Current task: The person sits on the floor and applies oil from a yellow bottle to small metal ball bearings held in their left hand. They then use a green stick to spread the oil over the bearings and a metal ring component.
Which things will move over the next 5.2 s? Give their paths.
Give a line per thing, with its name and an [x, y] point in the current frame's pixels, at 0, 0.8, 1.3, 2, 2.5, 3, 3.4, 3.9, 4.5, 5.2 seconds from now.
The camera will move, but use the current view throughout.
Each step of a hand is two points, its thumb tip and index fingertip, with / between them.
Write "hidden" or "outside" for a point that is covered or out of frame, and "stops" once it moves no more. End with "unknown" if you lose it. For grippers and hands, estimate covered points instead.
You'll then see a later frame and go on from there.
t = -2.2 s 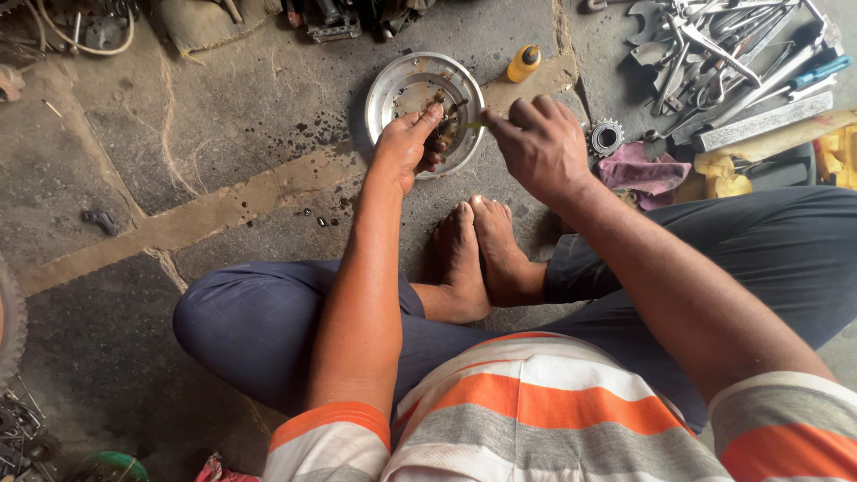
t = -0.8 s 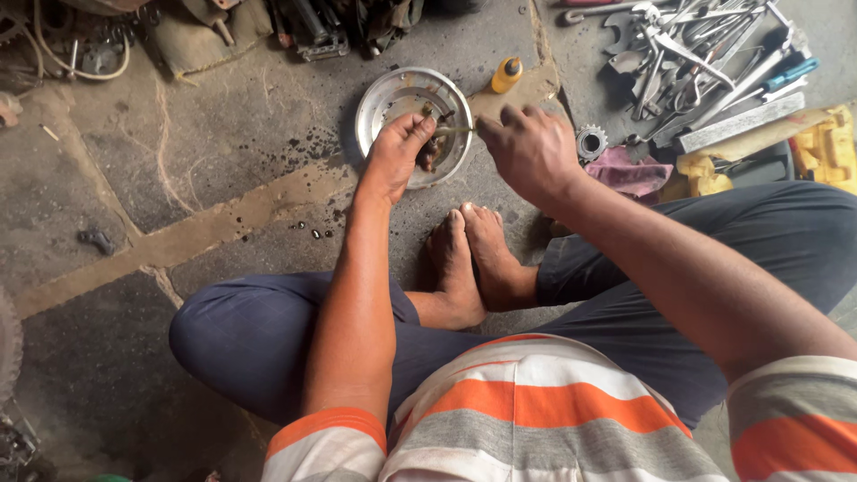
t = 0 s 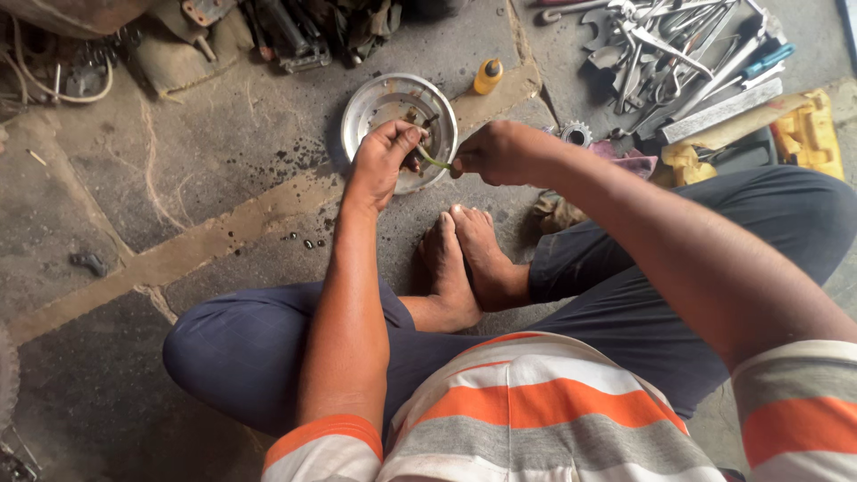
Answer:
green toothbrush: [438, 162] [443, 144] [438, 152] [454, 121] [450, 153] [454, 152] [457, 112] [478, 125] [458, 125] [453, 153]
small metal bearing ring: [419, 138] [415, 127] [417, 126] [420, 132] [424, 132] [426, 127] [426, 127] [417, 120] [427, 126] [424, 130]
left hand: [418, 132]/[423, 137] [408, 133]/[410, 115] [412, 133]/[413, 115] [411, 124]/[420, 121] [423, 135]/[427, 120] [423, 131]/[426, 122] [420, 127]/[424, 125] [411, 132]/[414, 106] [423, 128]/[427, 116] [423, 136]/[423, 119]
right hand: [456, 166]/[459, 177] [460, 147]/[456, 140] [448, 158]/[449, 155] [482, 127]/[466, 104] [464, 159]/[467, 167] [471, 157]/[472, 154] [476, 118]/[475, 96] [479, 124]/[478, 123] [481, 136]/[487, 119] [466, 160]/[471, 159]

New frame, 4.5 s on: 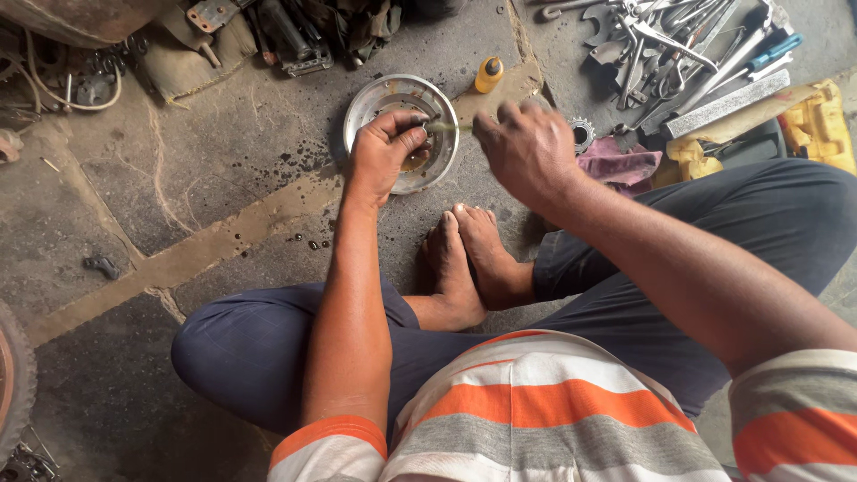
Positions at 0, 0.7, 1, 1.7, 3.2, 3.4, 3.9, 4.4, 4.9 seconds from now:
green toothbrush: [455, 127] [451, 155] [510, 172] [516, 190] stops
yellow oil bottle: [489, 75] [489, 75] [489, 75] [447, 97] [380, 130] [391, 125] [382, 130] [389, 129] [380, 130]
small metal bearing ring: [424, 129] [421, 133] [397, 136] [401, 140] stops
left hand: [420, 131]/[424, 119] [420, 138]/[420, 122] [401, 136]/[399, 125] [399, 142]/[405, 132] [403, 148]/[404, 129] [404, 143]/[406, 123] [404, 139]/[404, 127] stops
right hand: [478, 137]/[483, 120] [463, 162]/[468, 161] [515, 174]/[516, 167] [465, 128]/[460, 96] [424, 110]/[410, 97] [429, 107]/[421, 97] [426, 115]/[411, 96] [429, 115]/[416, 100] [424, 117]/[409, 100]

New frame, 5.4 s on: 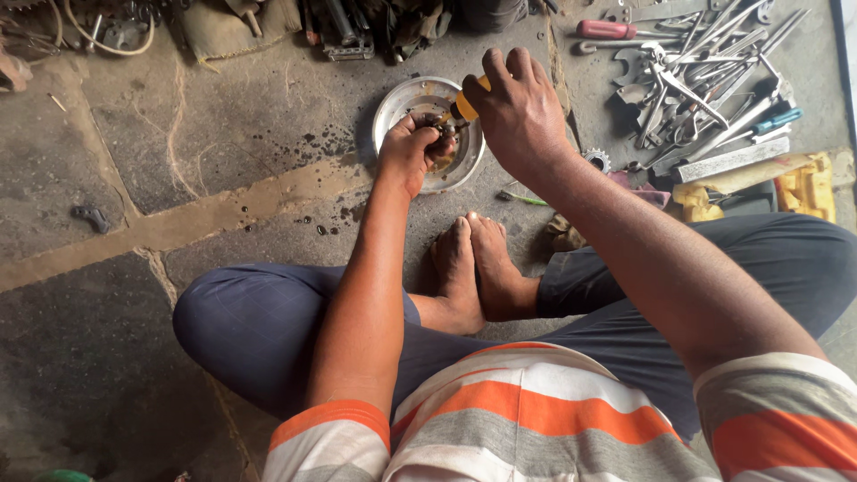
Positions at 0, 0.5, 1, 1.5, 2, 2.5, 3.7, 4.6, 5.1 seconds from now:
yellow oil bottle: [473, 99] [473, 102] [473, 103] [479, 101] [561, 156] [563, 152] [564, 138] [557, 136] [559, 129]
small metal bearing ring: [441, 127] [445, 127] [445, 127] [442, 128] [430, 109] [444, 116] [411, 120] [420, 73] [453, 116]
left hand: [435, 130]/[435, 121] [442, 131]/[444, 118] [444, 132]/[453, 113] [436, 129]/[448, 114] [431, 115]/[431, 107] [439, 112]/[447, 101] [413, 103]/[412, 91] [415, 76]/[420, 63] [448, 128]/[456, 113]
right hand: [483, 105]/[470, 82] [486, 112]/[473, 90] [487, 102]/[476, 87] [490, 96]/[478, 84] [560, 174]/[556, 143] [564, 168]/[561, 137] [564, 150]/[556, 117] stops

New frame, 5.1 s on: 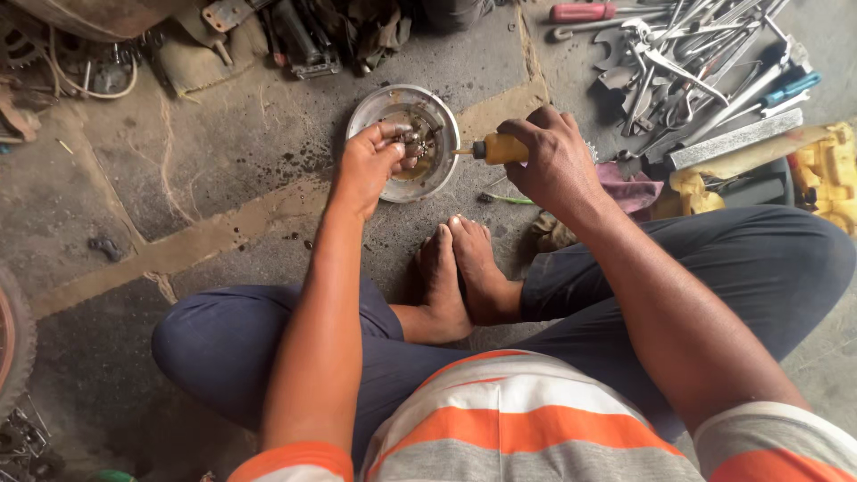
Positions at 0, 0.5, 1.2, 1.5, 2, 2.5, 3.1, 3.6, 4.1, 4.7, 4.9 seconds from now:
yellow oil bottle: [505, 149] [504, 149] [501, 151] [501, 151] [488, 133] [439, 145] [427, 147] [432, 149] stops
small metal bearing ring: [403, 139] [414, 157] [402, 157] [405, 159] [409, 151] [410, 158] [408, 157] [409, 159] [401, 153] [408, 155] [401, 153]
left hand: [399, 152]/[406, 136] [412, 162]/[414, 154] [390, 141]/[401, 142] [394, 142]/[402, 138] [396, 145]/[409, 140] [393, 156]/[405, 149] [392, 155]/[409, 151] [402, 160]/[406, 147] [395, 160]/[398, 139] [403, 164]/[410, 141] [396, 159]/[402, 136]
right hand: [513, 167]/[500, 133] [508, 167]/[500, 131] [508, 170]/[497, 131] [508, 170]/[497, 131] [500, 148]/[489, 110] [463, 152]/[443, 123] [456, 152]/[431, 126] [463, 151]/[437, 122] [465, 147]/[439, 122] [456, 147]/[432, 119] [459, 145]/[439, 122]

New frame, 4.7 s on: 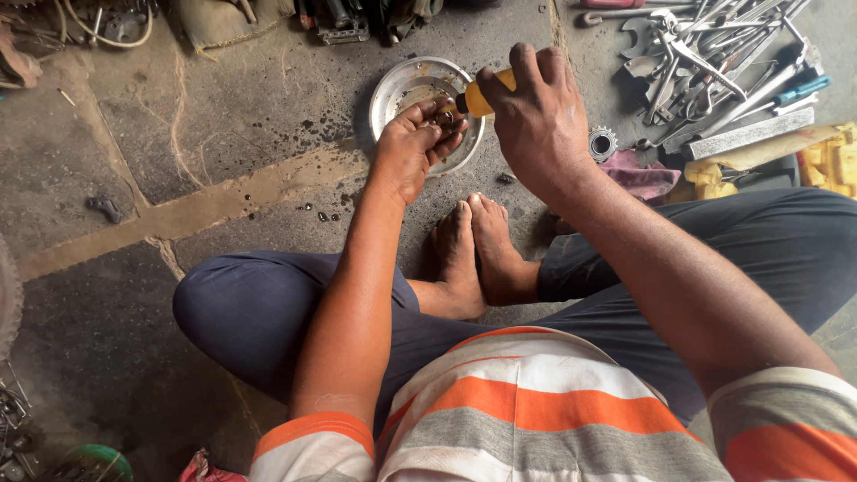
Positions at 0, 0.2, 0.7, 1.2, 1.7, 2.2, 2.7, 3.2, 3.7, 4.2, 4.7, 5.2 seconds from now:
green toothbrush: [512, 179] [512, 179] [512, 179] [512, 179] [512, 179] [512, 179] [512, 179] [512, 179] [479, 136] [447, 146] [456, 139] [484, 132]
yellow oil bottle: [487, 94] [486, 102] [502, 102] [489, 94] [480, 102] [500, 93] [533, 48] [532, 60] stops
small metal bearing ring: [445, 118] [437, 115] [441, 118] [444, 118] [443, 118] [440, 111] [421, 115] [423, 107] [434, 123] [420, 115] [424, 119] [421, 110]
left hand: [439, 127]/[447, 103] [432, 121]/[439, 98] [434, 119]/[439, 109] [437, 119]/[443, 105] [433, 122]/[444, 103] [434, 118]/[438, 98] [415, 107]/[423, 106] [423, 108]/[424, 103] [427, 122]/[432, 108] [423, 112]/[424, 98] [425, 116]/[428, 101] [417, 112]/[415, 100]
right hand: [501, 107]/[481, 75] [503, 105]/[486, 80] [517, 116]/[502, 79] [510, 104]/[489, 74] [502, 112]/[481, 80] [524, 101]/[510, 71] [524, 83]/[538, 54] [542, 163]/[552, 158] [497, 155]/[488, 132] [475, 155]/[454, 126] [479, 154]/[459, 122] [496, 144]/[482, 124]

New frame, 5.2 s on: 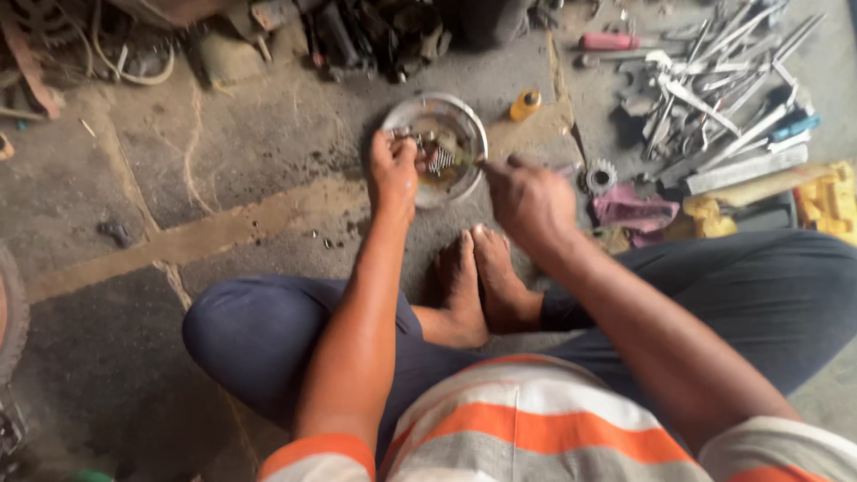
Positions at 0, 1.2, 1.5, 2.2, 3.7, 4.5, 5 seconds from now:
green toothbrush: [475, 162] [448, 160] [453, 145] [478, 145] [496, 142] [455, 154] [470, 144]
small metal bearing ring: [416, 139] [413, 136] [422, 133] [422, 140] [441, 138] [429, 145] [435, 145]
left hand: [413, 141]/[411, 131] [421, 142]/[418, 128] [433, 141]/[424, 124] [432, 140]/[417, 121] [434, 141]/[434, 137] [430, 152]/[431, 138] [432, 153]/[430, 138]
right hand: [487, 174]/[474, 155] [478, 184]/[464, 161] [485, 167]/[470, 148] [500, 154]/[484, 141] [512, 162]/[503, 141] [483, 170]/[468, 155] [494, 170]/[480, 157]

